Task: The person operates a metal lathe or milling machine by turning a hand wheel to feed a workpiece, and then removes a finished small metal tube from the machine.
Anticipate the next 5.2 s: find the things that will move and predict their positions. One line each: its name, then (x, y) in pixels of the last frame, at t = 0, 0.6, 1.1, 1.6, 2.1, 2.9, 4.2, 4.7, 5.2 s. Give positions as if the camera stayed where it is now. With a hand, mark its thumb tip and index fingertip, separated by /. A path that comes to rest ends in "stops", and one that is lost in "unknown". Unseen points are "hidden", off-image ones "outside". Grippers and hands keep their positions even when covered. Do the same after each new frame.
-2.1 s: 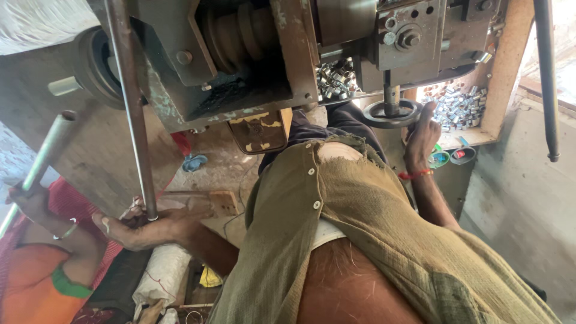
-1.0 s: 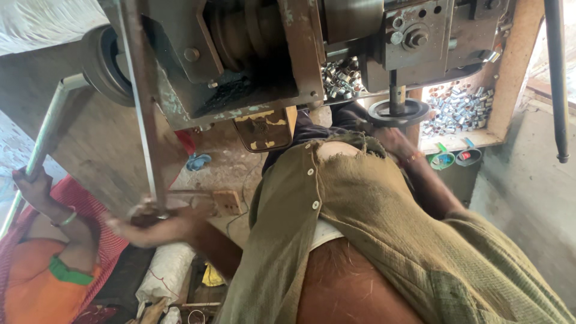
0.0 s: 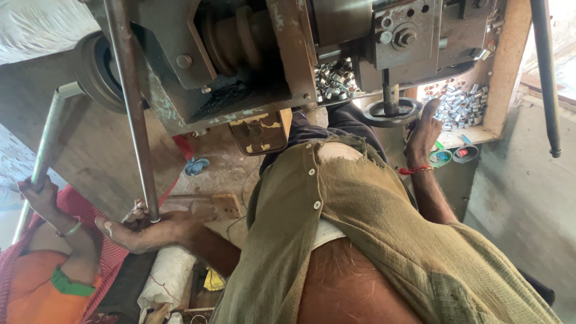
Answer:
left hand: (112, 229)/(97, 218) (119, 232)/(104, 215) (116, 232)/(109, 211) (107, 227)/(94, 216) (110, 226)/(98, 214) (142, 216)/(117, 216) (110, 224)/(97, 214) (114, 226)/(99, 216) (111, 229)/(103, 213)
right hand: (439, 104)/(410, 123) (397, 115)/(393, 115) (391, 113)/(387, 108) (368, 126)/(367, 123) (438, 103)/(408, 122) (410, 126)/(401, 130) (437, 105)/(406, 107) (397, 119)/(391, 126) (361, 129)/(356, 128)

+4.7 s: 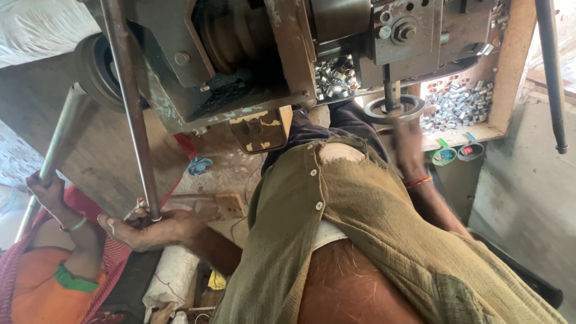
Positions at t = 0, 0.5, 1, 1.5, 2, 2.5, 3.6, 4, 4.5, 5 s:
left hand: (114, 225)/(100, 215) (111, 227)/(104, 212) (108, 226)/(98, 214) (115, 230)/(99, 218) (132, 226)/(111, 220) (114, 229)/(101, 215) (113, 224)/(103, 215) (115, 226)/(100, 218) (116, 226)/(104, 212) (134, 228)/(111, 221)
right hand: (398, 116)/(392, 123) (361, 126)/(356, 125) (388, 120)/(373, 131) (421, 103)/(403, 124) (442, 94)/(420, 125) (410, 116)/(402, 116) (401, 116)/(391, 127) (439, 98)/(415, 124) (366, 116)/(364, 104) (382, 112)/(385, 109)

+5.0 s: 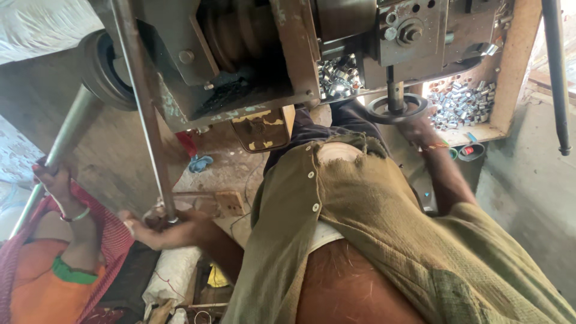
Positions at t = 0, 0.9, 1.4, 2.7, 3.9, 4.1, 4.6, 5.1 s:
left hand: (138, 225)/(115, 218) (141, 211)/(113, 218) (142, 211)/(116, 221) (123, 230)/(112, 213) (121, 226)/(107, 212) (152, 219)/(121, 222) (116, 227)/(107, 211) (122, 223)/(108, 210)
right hand: (387, 113)/(389, 110) (437, 108)/(409, 116) (449, 101)/(417, 124) (416, 128)/(410, 116) (370, 118)/(372, 115) (418, 119)/(412, 117) (385, 113)/(381, 112) (383, 128)/(380, 125)

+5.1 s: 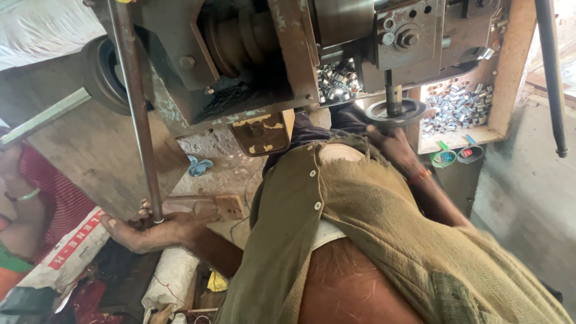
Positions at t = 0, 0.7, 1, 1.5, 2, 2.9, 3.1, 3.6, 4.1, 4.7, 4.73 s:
left hand: (119, 227)/(105, 214) (119, 229)/(106, 215) (144, 217)/(114, 216) (154, 209)/(126, 224) (116, 234)/(103, 215) (138, 222)/(110, 223) (140, 213)/(112, 218) (147, 206)/(117, 226) (141, 218)/(116, 222) (120, 228)/(105, 216) (125, 228)/(108, 217)
right hand: (379, 131)/(376, 128) (441, 100)/(410, 116) (369, 122)/(370, 120) (385, 113)/(385, 108) (406, 114)/(397, 105) (445, 100)/(415, 123) (373, 121)/(375, 118) (364, 122)/(368, 126) (403, 130)/(389, 129) (437, 104)/(409, 103) (438, 103)/(409, 104)

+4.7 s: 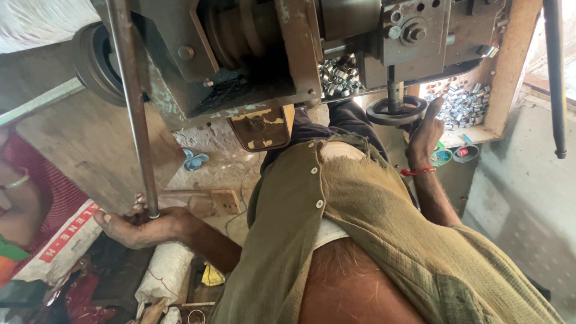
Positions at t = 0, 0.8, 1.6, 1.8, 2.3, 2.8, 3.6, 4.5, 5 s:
left hand: (121, 223)/(104, 212) (114, 221)/(97, 206) (112, 222)/(100, 207) (115, 220)/(96, 209) (117, 221)/(101, 210) (147, 200)/(120, 219) (150, 205)/(127, 219) (115, 224)/(102, 210) (143, 204)/(117, 221)
right hand: (441, 101)/(411, 101) (399, 111)/(393, 112) (401, 126)/(400, 110) (375, 119)/(381, 106) (443, 103)/(411, 118) (430, 107)/(403, 120) (389, 115)/(386, 113) (440, 102)/(410, 99) (436, 101)/(408, 106)

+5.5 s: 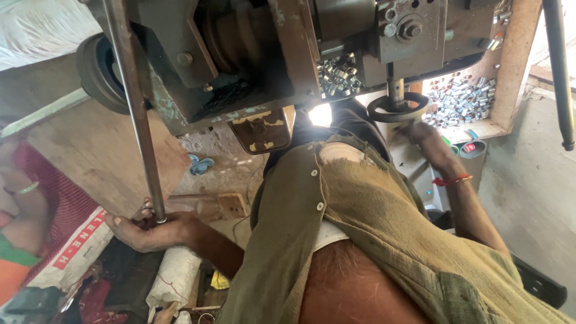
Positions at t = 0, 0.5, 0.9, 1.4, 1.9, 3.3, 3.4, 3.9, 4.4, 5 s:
left hand: (141, 209)/(118, 219) (114, 224)/(101, 208) (135, 220)/(115, 215) (138, 212)/(117, 212) (144, 203)/(123, 214) (115, 219)/(102, 209) (115, 219)/(100, 210) (116, 225)/(103, 212) (118, 220)/(105, 207) (113, 226)/(101, 211)
right hand: (412, 128)/(400, 134) (372, 116)/(369, 111) (376, 116)/(376, 108) (444, 95)/(412, 95) (372, 120)/(377, 116) (394, 113)/(388, 112) (428, 102)/(406, 101) (444, 96)/(411, 112) (412, 112)/(407, 107) (361, 117)/(363, 108)

